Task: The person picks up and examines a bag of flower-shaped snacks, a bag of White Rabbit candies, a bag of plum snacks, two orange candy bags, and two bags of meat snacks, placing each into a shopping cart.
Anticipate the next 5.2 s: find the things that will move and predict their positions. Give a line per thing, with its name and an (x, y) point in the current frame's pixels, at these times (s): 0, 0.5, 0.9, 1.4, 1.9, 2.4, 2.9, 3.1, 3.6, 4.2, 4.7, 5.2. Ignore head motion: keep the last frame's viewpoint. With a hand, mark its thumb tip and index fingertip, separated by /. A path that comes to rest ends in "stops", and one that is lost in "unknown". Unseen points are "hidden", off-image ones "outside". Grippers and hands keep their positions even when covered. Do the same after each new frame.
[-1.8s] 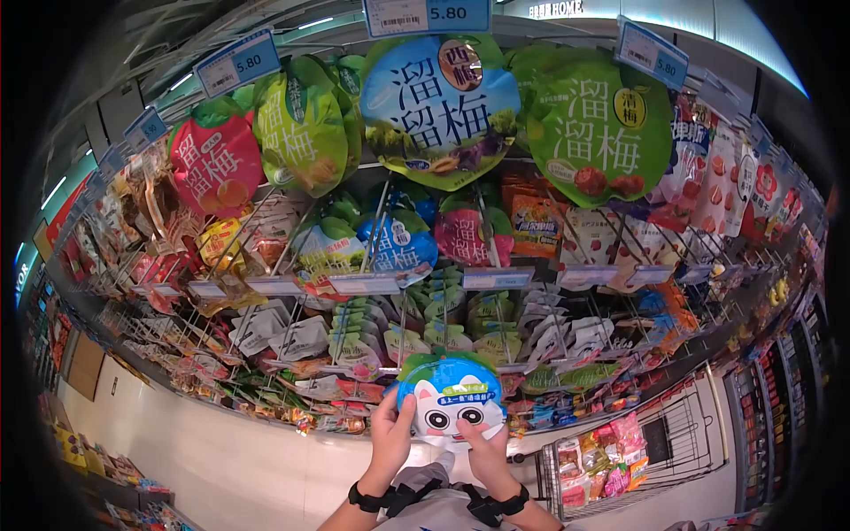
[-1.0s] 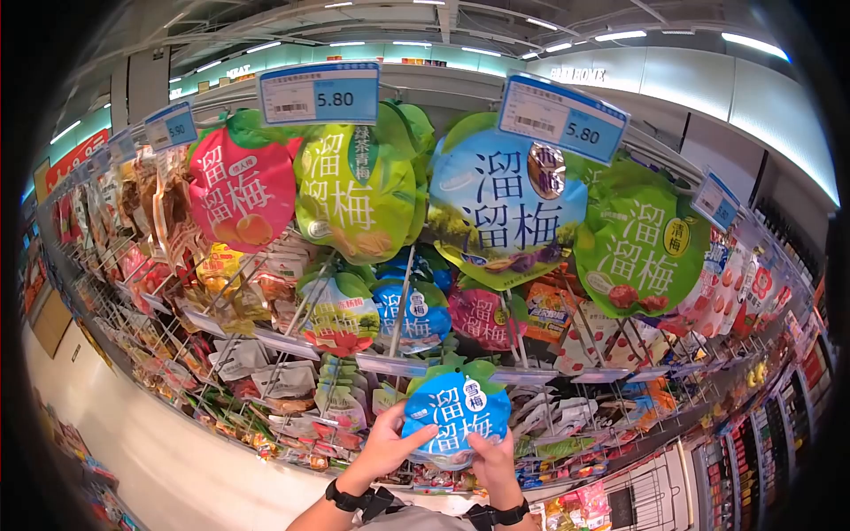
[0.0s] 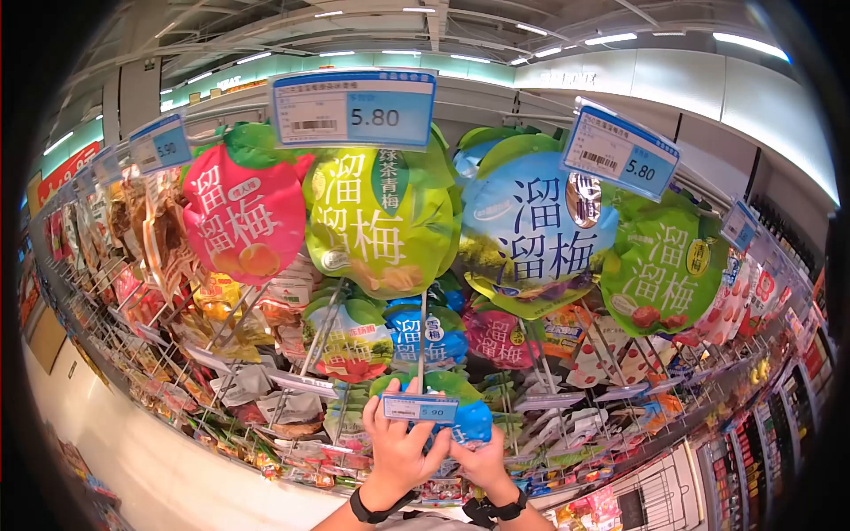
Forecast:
blue plum snack bag: (445, 412) (443, 384) (417, 343) stops
left hand: (445, 431)/(437, 403) (447, 397)/(430, 362) (473, 397)/(467, 363) (539, 513)/(547, 500) outside outside outside outside outside outside outside/(600, 520) outside
right hand: (446, 440)/(450, 419) (470, 423)/(480, 403) (543, 452)/(544, 442) (594, 523)/(595, 514) outside outside outside outside outside/(647, 530) outside outside outside

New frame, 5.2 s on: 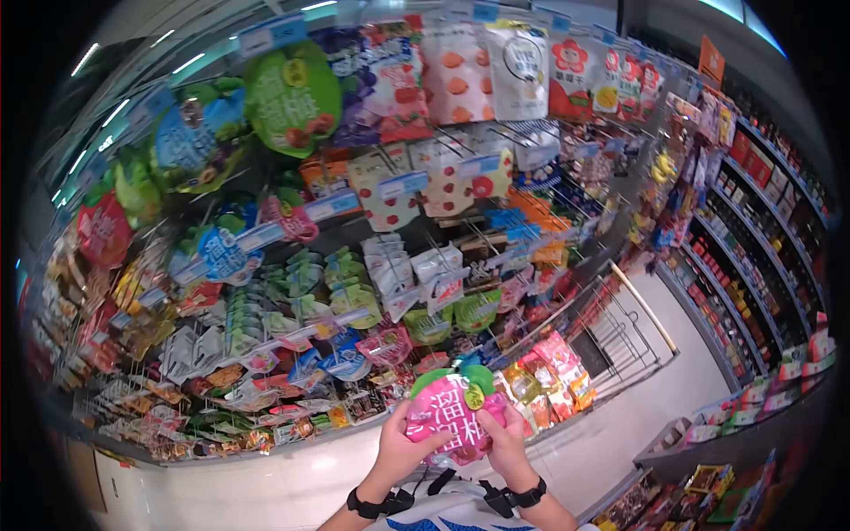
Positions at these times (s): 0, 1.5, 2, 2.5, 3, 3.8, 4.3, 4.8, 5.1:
pink plum snack bag: (454, 414) (290, 504) (282, 497) (264, 466) (240, 420) (306, 284) (300, 269) (293, 248) (288, 231)
left hand: (448, 432)/(432, 400) (261, 527)/(277, 516) (259, 518)/(265, 507) (240, 496)/(224, 464) (212, 440)/(226, 428) (259, 285)/(237, 255) (270, 268)/(250, 241) (271, 269)/(251, 244) (258, 296)/(236, 264)
right hand: (480, 411)/(479, 397) (312, 527)/(316, 497) (291, 505)/(291, 496) (257, 487)/(264, 474) (239, 477)/(226, 452) (283, 319)/(298, 264) (281, 290)/(282, 256) (279, 270)/(279, 239) (274, 261)/(283, 225)

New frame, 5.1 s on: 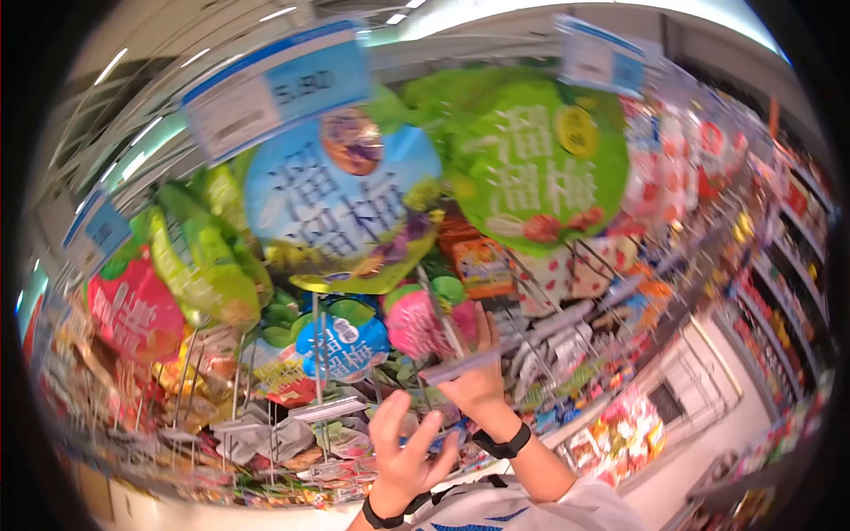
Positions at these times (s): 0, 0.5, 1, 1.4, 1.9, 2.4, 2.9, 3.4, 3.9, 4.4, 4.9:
orange candy bag: (656, 438) (656, 438) (656, 438) (656, 438) (656, 438) (656, 438) (653, 437) (644, 444) (671, 426) (664, 508) (679, 526)
orange candy bag: hidden hidden hidden hidden hidden hidden hidden hidden hidden (645, 528) outside
left hand: (447, 436)/(437, 412) (445, 530)/(452, 504) outside outside/(597, 522) (636, 507)/(636, 486) (644, 458)/(637, 448) (648, 461)/(643, 464) (641, 477)/(635, 480) (658, 466)/(647, 467) (651, 522)/(643, 515) outside
right hand: (432, 370)/(451, 326) (496, 497)/(516, 472) outside/(576, 530) outside/(634, 527) (657, 499)/(658, 486) (667, 452)/(668, 439) (661, 434)/(665, 428) (649, 442)/(658, 434) (678, 420)/(673, 417) (672, 509)/(668, 500) (689, 528)/(686, 513)

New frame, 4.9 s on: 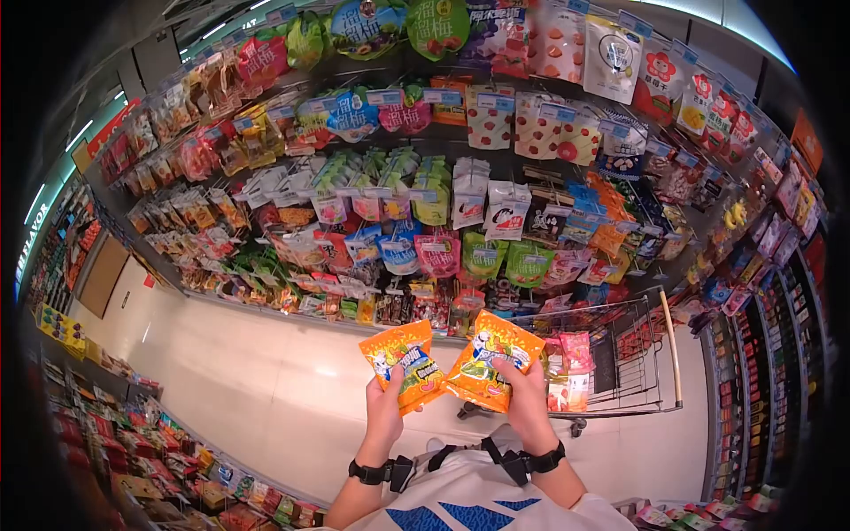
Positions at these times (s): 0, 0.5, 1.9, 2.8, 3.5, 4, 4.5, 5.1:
orange candy bag: (494, 361) (480, 361) (408, 264) (464, 157) (435, 104) (439, 104) (437, 97) (436, 98)
orange candy bag: (402, 365) (392, 362) (325, 301) (392, 177) (405, 142) (407, 141) (418, 135) (423, 137)
left hand: (399, 370)/(408, 368) (396, 368)/(389, 356) (338, 284)/(347, 297) (398, 151)/(400, 165) (408, 112)/(414, 130) (407, 114)/(412, 133) (415, 107)/(421, 125) (416, 107)/(433, 124)
right hand: (498, 361)/(507, 344) (484, 358)/(491, 341) (392, 260)/(361, 265) (473, 161)/(483, 159) (453, 112)/(454, 113) (455, 115)/(455, 112) (457, 108)/(456, 108) (457, 98)/(457, 104)

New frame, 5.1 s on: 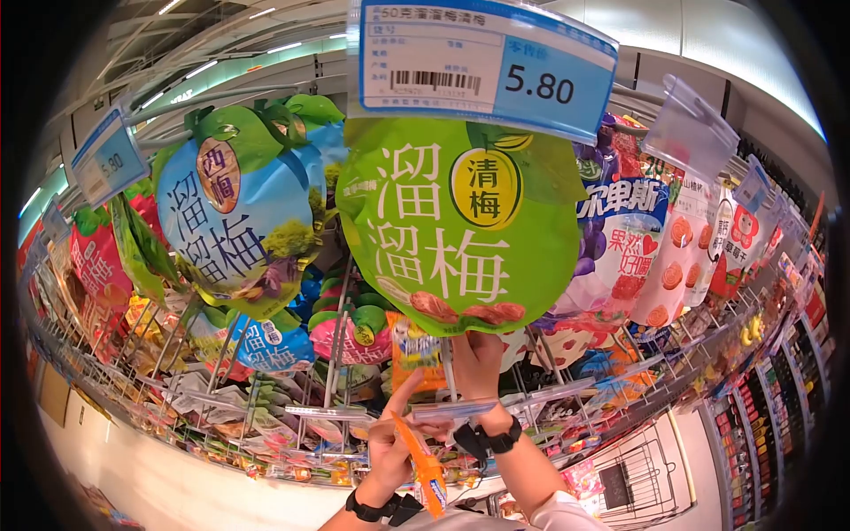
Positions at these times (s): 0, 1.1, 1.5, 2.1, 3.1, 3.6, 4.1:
orange candy bag: (422, 353) (421, 330) (421, 330) (421, 330) hidden hidden hidden
orange candy bag: (424, 469) (450, 412) (450, 395) (447, 394) (434, 330) stops
left hand: (403, 432)/(436, 438) (422, 404)/(426, 397) (429, 382)/(427, 382) (421, 378)/(426, 378) (427, 495)/(420, 477) (455, 516)/(457, 493) unknown
right hand: (454, 327)/(452, 332) (472, 398)/(468, 388) (462, 383)/(461, 379) (461, 387)/(458, 380) (518, 451)/(525, 438) (528, 530)/(531, 527) unknown

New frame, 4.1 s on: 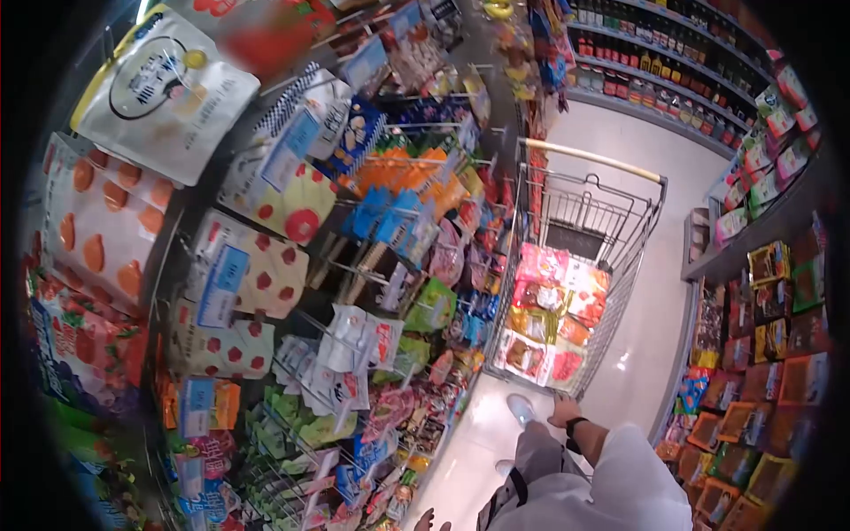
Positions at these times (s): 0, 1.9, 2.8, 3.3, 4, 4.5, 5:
white meat snack bag: (523, 356) (545, 474) outside outside outside outside outside

